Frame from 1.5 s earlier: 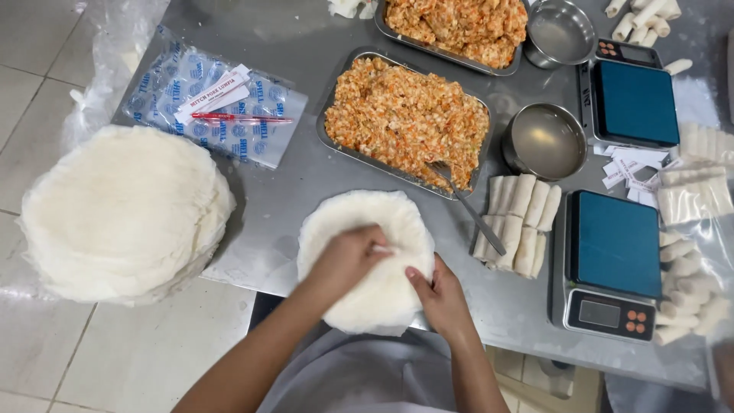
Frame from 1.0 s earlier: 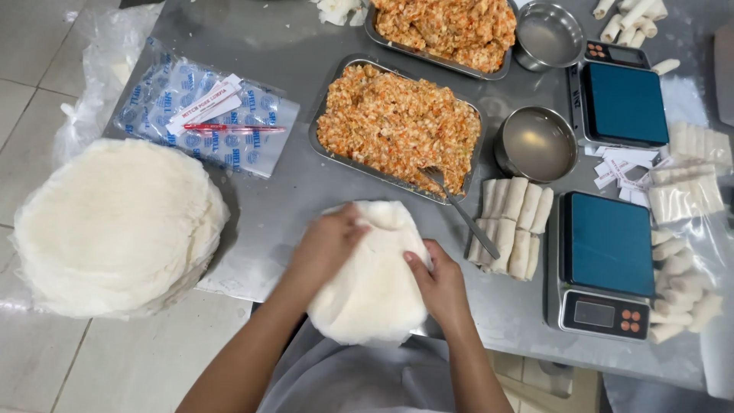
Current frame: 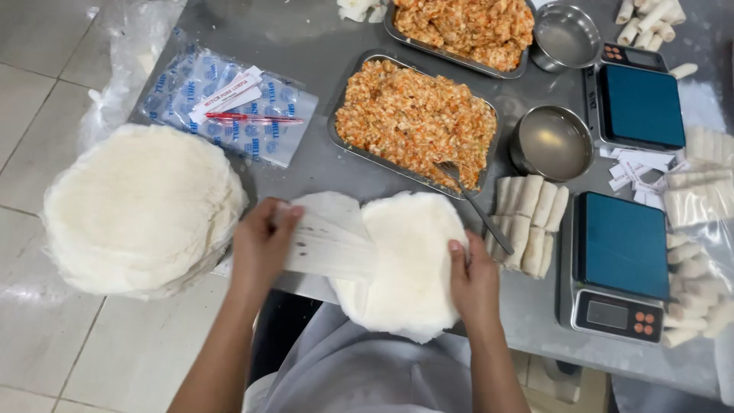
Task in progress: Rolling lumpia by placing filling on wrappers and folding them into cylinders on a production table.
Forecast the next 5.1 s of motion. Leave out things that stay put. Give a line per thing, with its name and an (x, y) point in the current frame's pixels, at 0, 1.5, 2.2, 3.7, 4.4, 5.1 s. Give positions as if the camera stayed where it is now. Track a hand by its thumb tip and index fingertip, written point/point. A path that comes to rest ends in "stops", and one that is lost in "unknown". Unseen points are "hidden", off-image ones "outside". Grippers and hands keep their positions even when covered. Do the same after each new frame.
metal fork: (475, 206) (475, 212) (481, 181) (417, 246) (445, 253) (476, 195)
small bunch of round lumpia wrappers: (404, 266) (122, 212) stops
lumpia wrapper / roll: (326, 235) (380, 233) (380, 233) (380, 233) (356, 236) (362, 247)
left hand: (298, 211)/(293, 214) (345, 203)/(342, 207) (355, 268)/(354, 250) (350, 289)/(349, 286) (348, 301)/(345, 297) (364, 277)/(364, 264)
right hand: (454, 242)/(457, 234) (521, 256)/(514, 245) (506, 214)/(497, 193) (480, 282)/(456, 266) (508, 297)/(478, 270) (370, 278)/(366, 265)

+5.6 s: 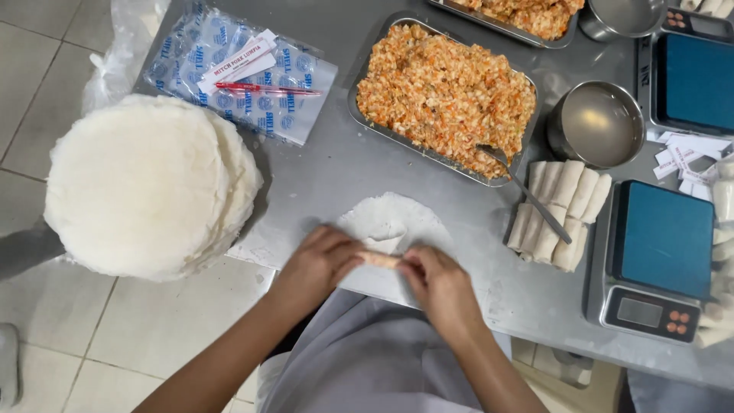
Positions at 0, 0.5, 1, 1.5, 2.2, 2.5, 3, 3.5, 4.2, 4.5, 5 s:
lumpia wrapper / roll: (385, 243) (394, 234) (409, 231) (396, 228) (399, 267) (400, 264) (400, 264) (399, 257) (405, 237) (466, 284) (581, 249)
left hand: (364, 261)/(363, 252) (364, 252)/(373, 248) (399, 257)/(412, 247) (392, 262)/(402, 251) (385, 300)/(402, 290) (392, 302)/(400, 291) (392, 269)/(388, 265) (396, 254)/(403, 245) (396, 246)/(400, 233) (389, 292)/(400, 258) (385, 278)/(397, 266)
right hand: (398, 270)/(403, 259) (375, 254)/(372, 222) (426, 267)/(422, 260) (501, 204)/(521, 169) (427, 303)/(413, 236) (402, 297)/(394, 240) (396, 281)/(399, 265) (401, 267)/(401, 248) (409, 254)/(411, 235) (470, 295)/(470, 284) (579, 252)/(579, 268)

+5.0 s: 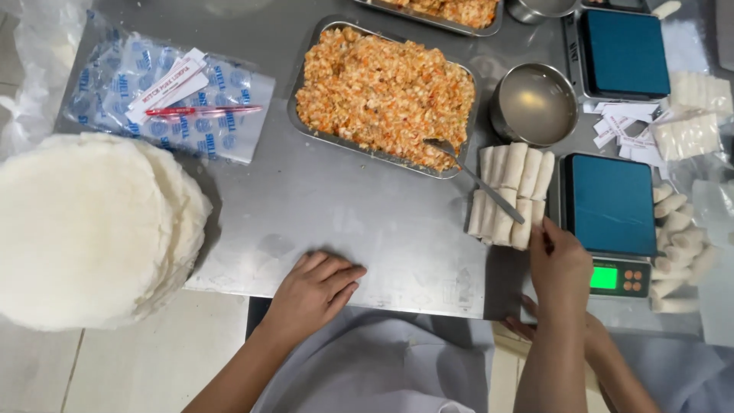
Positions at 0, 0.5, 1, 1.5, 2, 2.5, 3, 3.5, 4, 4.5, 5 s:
small bunch of round lumpia wrappers: (78, 235) (75, 229) (63, 239) (354, 249) (352, 254) (363, 266) (356, 277) (291, 289) (397, 280) (348, 235) (346, 234)
left hand: (353, 286)/(364, 272) (196, 246)/(159, 219) (127, 225)/(125, 230) (370, 286)/(375, 280) (359, 273)/(358, 277) (355, 259)/(354, 234) (319, 231)/(315, 224) (293, 376)/(282, 377) (324, 320)/(329, 283) (392, 286)/(389, 283) (391, 271)/(395, 273)
right hand: (537, 231)/(540, 246) (584, 219)/(574, 223) (417, 298)/(403, 280) (389, 307)/(391, 281) (396, 310)/(395, 279) (399, 276)/(411, 259) (411, 243)/(406, 242) (325, 236)/(316, 227) (414, 241)/(385, 232) (414, 273)/(408, 252) (396, 284)/(403, 252)

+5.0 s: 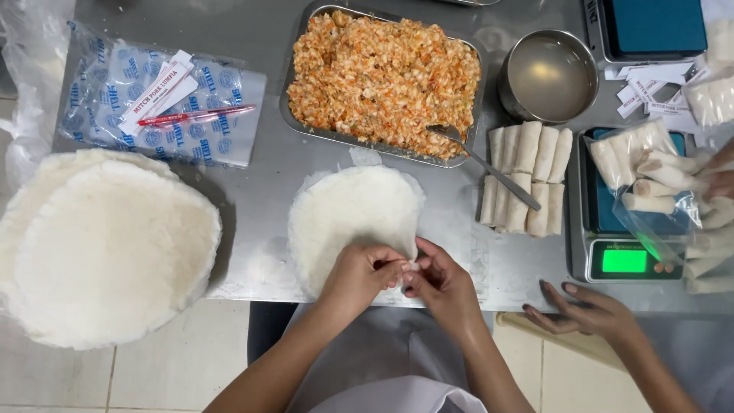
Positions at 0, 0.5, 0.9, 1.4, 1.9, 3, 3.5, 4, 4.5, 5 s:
metal fork: (486, 166) (486, 166) (486, 166) (486, 166) (486, 166) (486, 166) (486, 166) (460, 132) (410, 137) (362, 237)
small bunch of round lumpia wrappers: (353, 229) (352, 235) (357, 235) (359, 252) (362, 254) (132, 248) (117, 250) stops
lumpia wrapper / roll: hidden hidden hidden (411, 275) (406, 290) (383, 247) (333, 219) stops
left hand: (401, 266)/(405, 267) (375, 255)/(370, 259) (390, 255)/(396, 243) (364, 254)/(383, 243) (386, 272)/(401, 241) (49, 227)/(22, 225) (354, 256)/(353, 241) (317, 221)/(310, 198) (307, 170)/(297, 151) (334, 285)/(328, 271)
right hand: (407, 277)/(414, 244) (427, 266)/(425, 246) (422, 257)/(419, 242) (433, 274)/(417, 249) (412, 262)/(409, 244) (427, 228)/(429, 229) (493, 268)/(485, 262) (501, 166)/(481, 149) (460, 160)/(427, 146) (405, 265)/(372, 237)

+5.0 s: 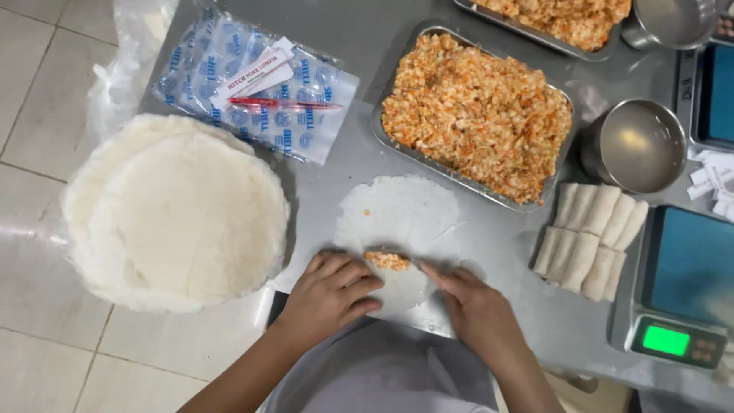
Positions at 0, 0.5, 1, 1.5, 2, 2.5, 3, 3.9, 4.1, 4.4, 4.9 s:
metal fork: (413, 260) (468, 152) (447, 283) (433, 229) (526, 207) (537, 238) stops
lumpia wrapper / roll: (397, 239) (397, 239) (397, 239) (397, 239) (409, 254) (399, 260) (402, 242) (388, 234) (412, 232) stops
left hand: (382, 305)/(379, 289) (389, 305)/(379, 292) (387, 296)/(381, 288) (382, 305)/(380, 294) (393, 274)/(388, 271) (389, 288)/(388, 278) (396, 208)/(404, 193) (351, 250)/(361, 241) (395, 262)/(405, 262) (414, 261)/(419, 262) (405, 271)/(418, 256)
right hand: (449, 298)/(423, 264) (515, 201)/(487, 171) (492, 312)/(463, 286) (466, 276)/(450, 236) (534, 242)/(525, 214) (392, 298)/(389, 281) (401, 287)/(393, 260) (374, 255)/(370, 237) (396, 263)/(398, 216) (443, 279)/(439, 267) (442, 259)/(477, 209)

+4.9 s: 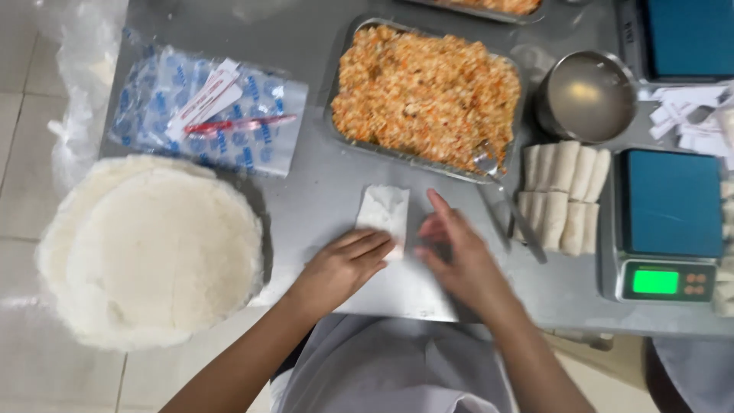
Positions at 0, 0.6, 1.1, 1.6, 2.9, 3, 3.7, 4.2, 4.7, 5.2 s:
lumpia wrapper / roll: (383, 221) (386, 271) (388, 282) (387, 274) (386, 247) (386, 242) (459, 308) (594, 224) stops
left hand: (386, 259)/(396, 242) (385, 300)/(396, 292) (391, 301)/(387, 285) (375, 290)/(373, 271) (374, 249)/(375, 240) (374, 245)/(376, 238) (463, 316)/(444, 295) (348, 213)/(377, 219) (468, 248)/(492, 260) (528, 255)/(534, 199)
right hand: (421, 240)/(444, 185) (426, 308)/(400, 245) (393, 312)/(400, 279) (391, 294)/(405, 265) (402, 254)/(396, 239) (407, 249)/(397, 235) (452, 326)/(457, 291) (598, 230)/(613, 207) (461, 318)/(452, 278) (546, 251)/(600, 205)

